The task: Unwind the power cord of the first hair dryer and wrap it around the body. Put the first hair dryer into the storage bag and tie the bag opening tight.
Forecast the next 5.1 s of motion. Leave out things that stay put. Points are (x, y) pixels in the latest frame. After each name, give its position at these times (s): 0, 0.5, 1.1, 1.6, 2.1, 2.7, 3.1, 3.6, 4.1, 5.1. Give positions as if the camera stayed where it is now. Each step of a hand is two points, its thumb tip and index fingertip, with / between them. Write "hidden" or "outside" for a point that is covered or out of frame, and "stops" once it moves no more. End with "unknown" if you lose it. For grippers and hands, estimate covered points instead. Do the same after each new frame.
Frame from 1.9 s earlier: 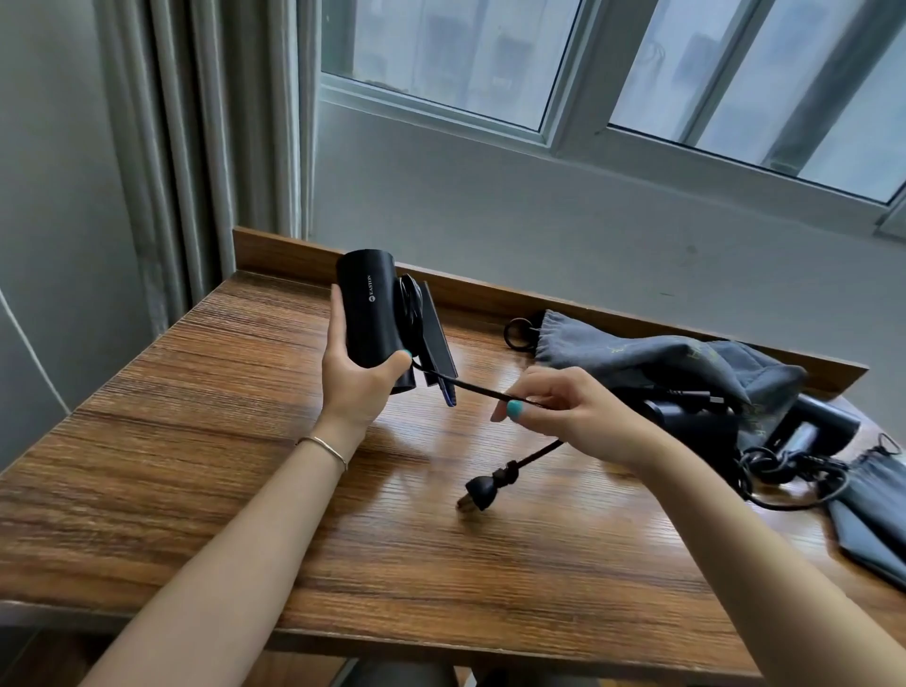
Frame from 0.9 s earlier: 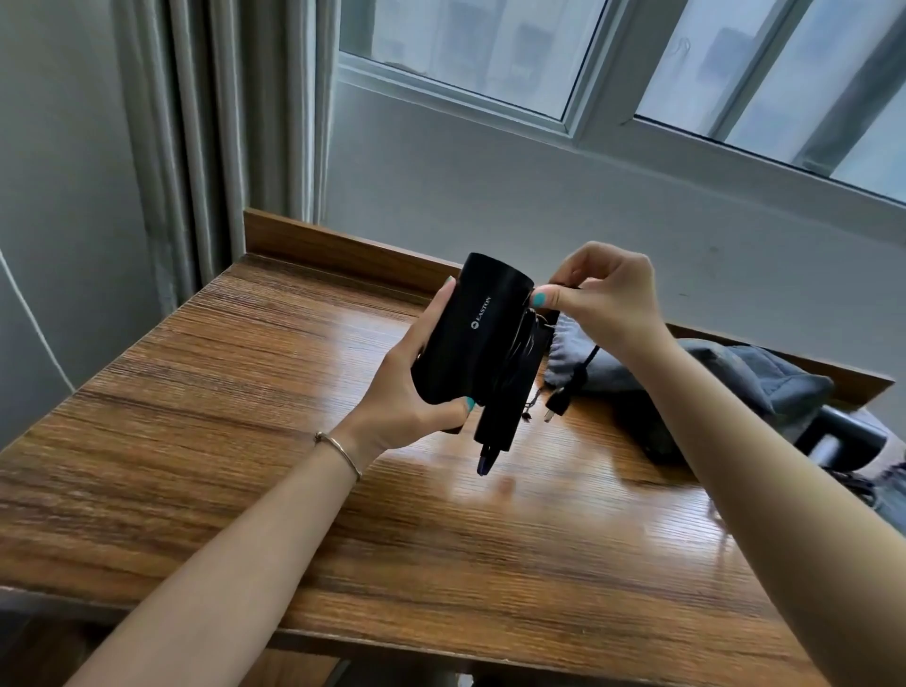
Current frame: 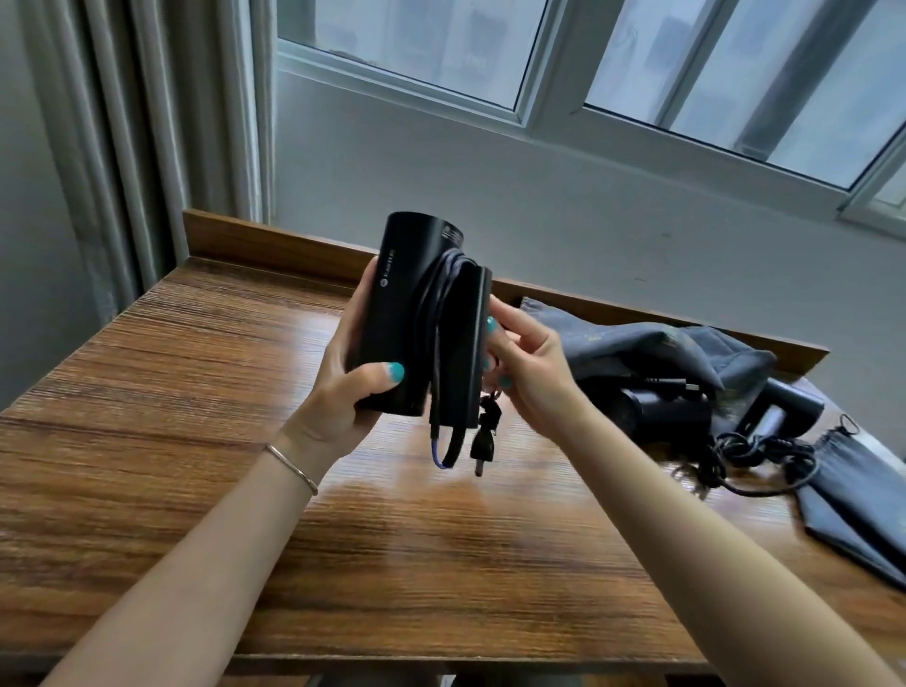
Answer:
black folding hair dryer with cord: (416, 317) (402, 313) (392, 319) (397, 323) (406, 326) (442, 350) (463, 372) (498, 381) (658, 442) (518, 441)
grey drawstring storage bag: (619, 348) (619, 348) (619, 348) (619, 348) (619, 348) (619, 348) (619, 348) (619, 348) (619, 348) (392, 377)
left hand: (408, 374)/(401, 280) (402, 361)/(386, 279) (415, 356)/(355, 278) (421, 363)/(356, 281) (425, 372)/(367, 280) (457, 398)/(412, 300) (473, 424)/(428, 327) (455, 378)/(457, 338) (559, 397)/(586, 397) (353, 457)/(366, 424)
right hand: (484, 327)/(471, 293) (426, 406)/(420, 386) (422, 417)/(425, 408) (437, 398)/(481, 402) (449, 379)/(461, 342) (491, 349)/(470, 350) (517, 366)/(494, 372) (547, 371)/(538, 388) (726, 442)/(709, 474) (573, 423)/(554, 440)

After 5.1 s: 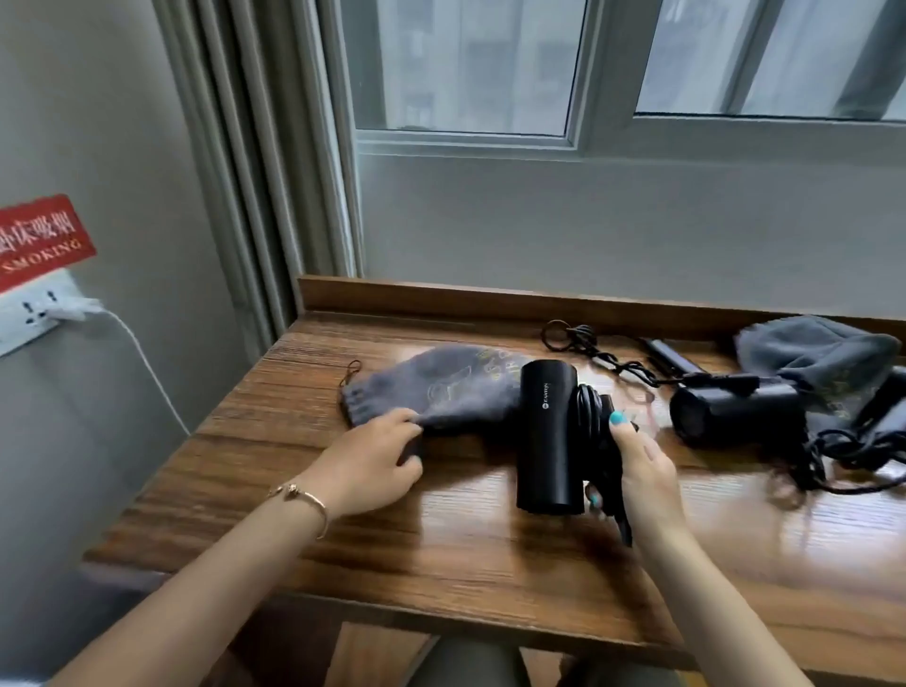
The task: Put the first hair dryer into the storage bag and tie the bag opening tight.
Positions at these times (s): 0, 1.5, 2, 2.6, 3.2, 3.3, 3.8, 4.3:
black folding hair dryer with cord: (559, 438) (511, 462) (513, 464) (512, 456) (596, 518) (593, 550) (565, 611) (512, 559)
grey drawstring storage bag: (446, 388) (440, 441) (429, 439) (439, 428) (457, 426) (457, 428) (462, 426) (470, 420)
left hand: (421, 456)/(433, 430) (376, 382)/(370, 371) (344, 381)/(347, 379) (432, 419)/(438, 389) (492, 521)/(488, 477) (473, 503)/(473, 483) (455, 475)/(453, 475) (483, 439)/(480, 439)
right hand: (610, 418)/(594, 436) (546, 424)/(537, 448) (548, 425)/(538, 455) (548, 427)/(541, 450) (654, 476)/(647, 511) (645, 503)/(636, 536) (619, 562)/(607, 580) (552, 492)/(548, 525)

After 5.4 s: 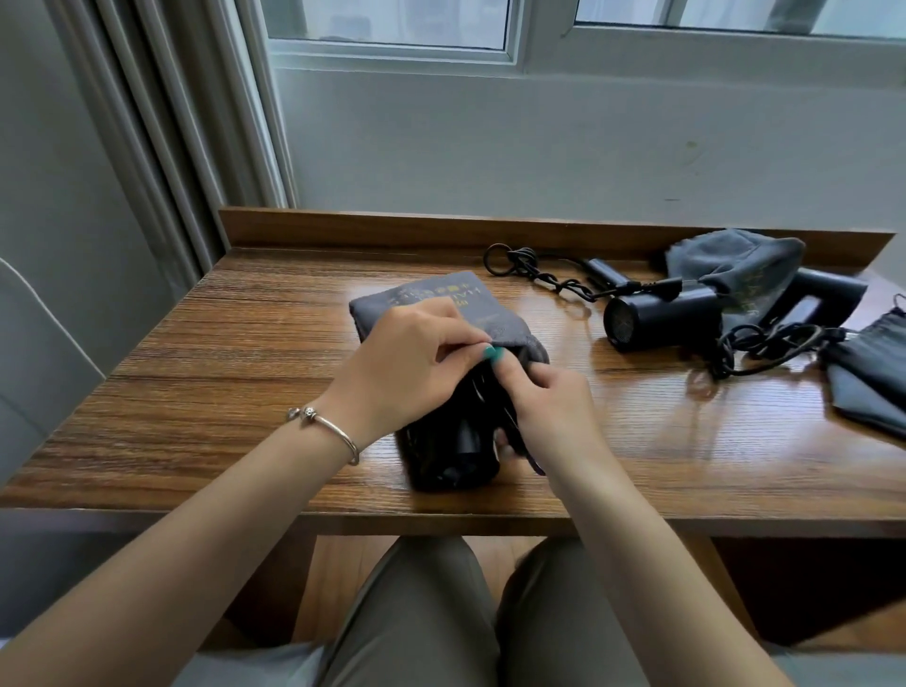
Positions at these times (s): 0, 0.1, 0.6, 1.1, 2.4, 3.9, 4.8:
black folding hair dryer with cord: (460, 436) (451, 447) (455, 455) (474, 426) hidden hidden hidden
grey drawstring storage bag: (456, 323) (442, 327) (444, 342) (439, 349) (430, 296) (444, 339) (436, 325)
left hand: (480, 343)/(488, 337) (493, 342)/(502, 335) (484, 375)/(493, 363) (461, 395)/(473, 375) (319, 102)/(330, 78) (390, 442)/(382, 402) (411, 402)/(421, 421)
right hand: (493, 349)/(494, 389) (485, 352)/(484, 396) (486, 387)/(474, 386) (481, 450)/(482, 388) (547, 162)/(547, 82) (543, 415)/(544, 408) (494, 412)/(493, 418)

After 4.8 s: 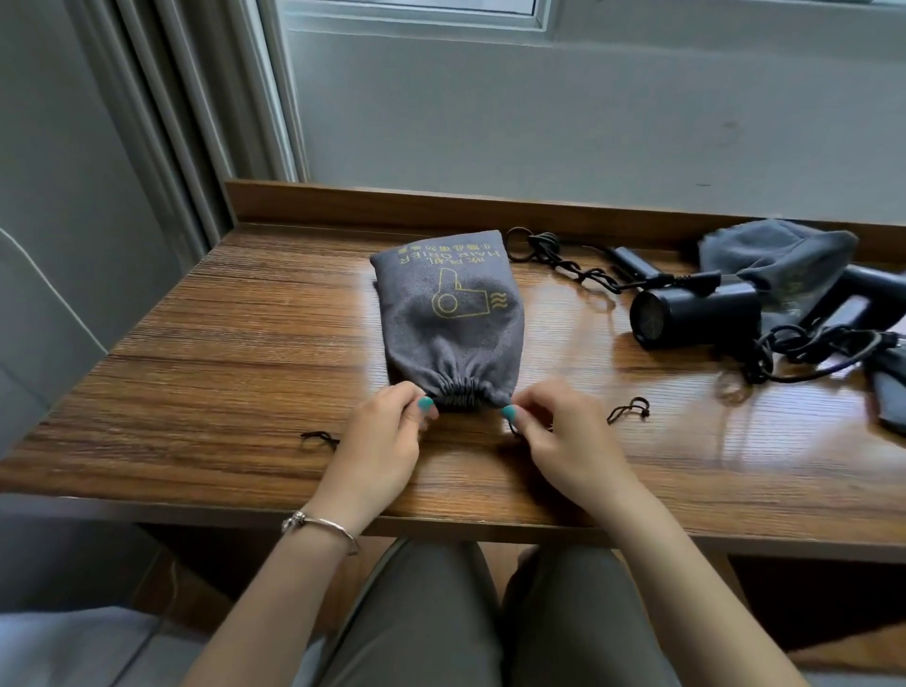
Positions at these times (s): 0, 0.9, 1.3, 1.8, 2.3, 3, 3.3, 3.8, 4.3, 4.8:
left hand: (421, 397)/(432, 418) (440, 467)/(451, 466) (417, 387)/(426, 418) (473, 379)/(481, 373) (508, 405)/(514, 411) (494, 398)/(492, 429) (464, 385)/(486, 409) (469, 393)/(492, 407) (463, 390)/(489, 388) (474, 396)/(500, 414)
right hand: (510, 411)/(508, 417) (511, 454)/(505, 456) (515, 389)/(508, 402) (505, 381)/(503, 377) (565, 389)/(564, 385) (484, 409)/(475, 404) (468, 407)/(512, 391) (484, 393)/(480, 397) (491, 436)/(484, 436) (509, 412)/(510, 415)

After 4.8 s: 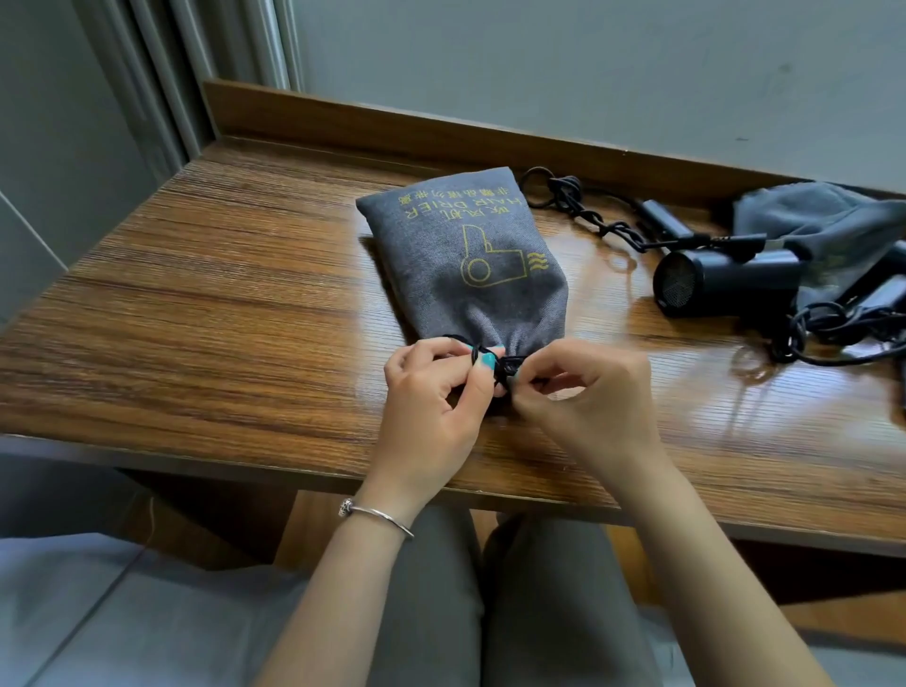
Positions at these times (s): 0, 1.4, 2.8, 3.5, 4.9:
left hand: (482, 356)/(509, 378) (427, 322)/(455, 328) (350, 305)/(378, 314) (454, 392)/(432, 394) (446, 326)/(489, 359)
right hand: (519, 377)/(521, 380) (550, 400)/(553, 379) (584, 366)/(596, 391) (485, 395)/(504, 394) (461, 389)/(470, 389)

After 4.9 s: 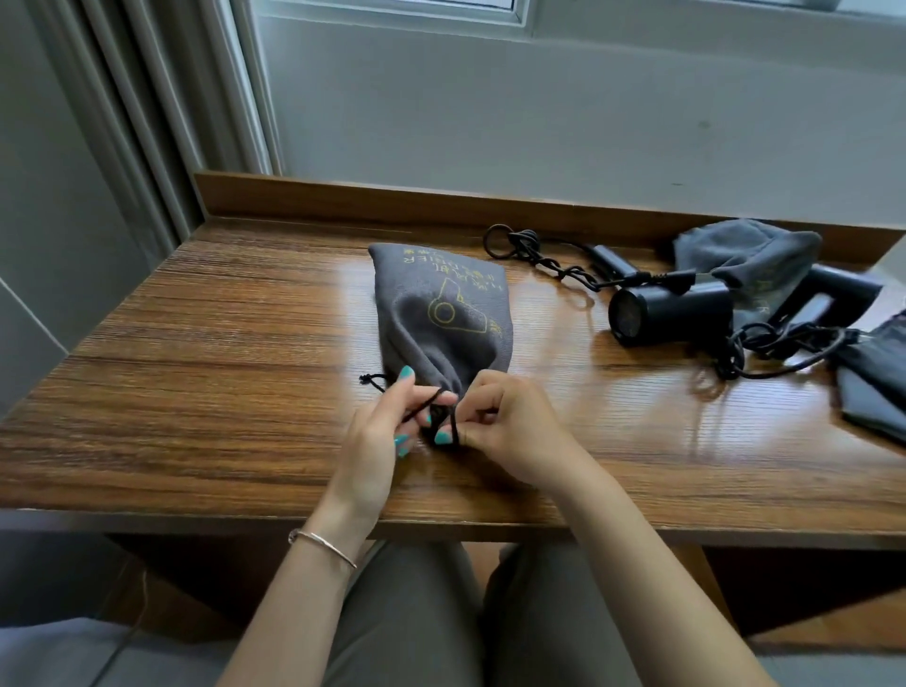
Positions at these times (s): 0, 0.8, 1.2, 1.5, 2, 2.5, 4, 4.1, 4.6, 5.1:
grey drawstring storage bag: (444, 319) (444, 313) (444, 314) (442, 310) (440, 313) (440, 312) (410, 323) (406, 343) (384, 335) (245, 270)
left hand: (420, 373)/(460, 399) (444, 405)/(462, 379) (458, 415)/(474, 404) (437, 399)/(449, 394) (426, 416)/(429, 423) (403, 345)/(403, 378) (383, 334)/(392, 291) (355, 324)/(370, 295) (364, 313)/(369, 289) (229, 244)/(232, 238)
right hand: (440, 428)/(448, 428) (456, 405)/(468, 405) (458, 429)/(469, 424) (451, 427)/(463, 420) (492, 378)/(504, 394) (504, 382)/(511, 388) (438, 332)/(445, 294) (441, 342)/(450, 330) (361, 334)/(395, 281) (237, 249)/(267, 222)

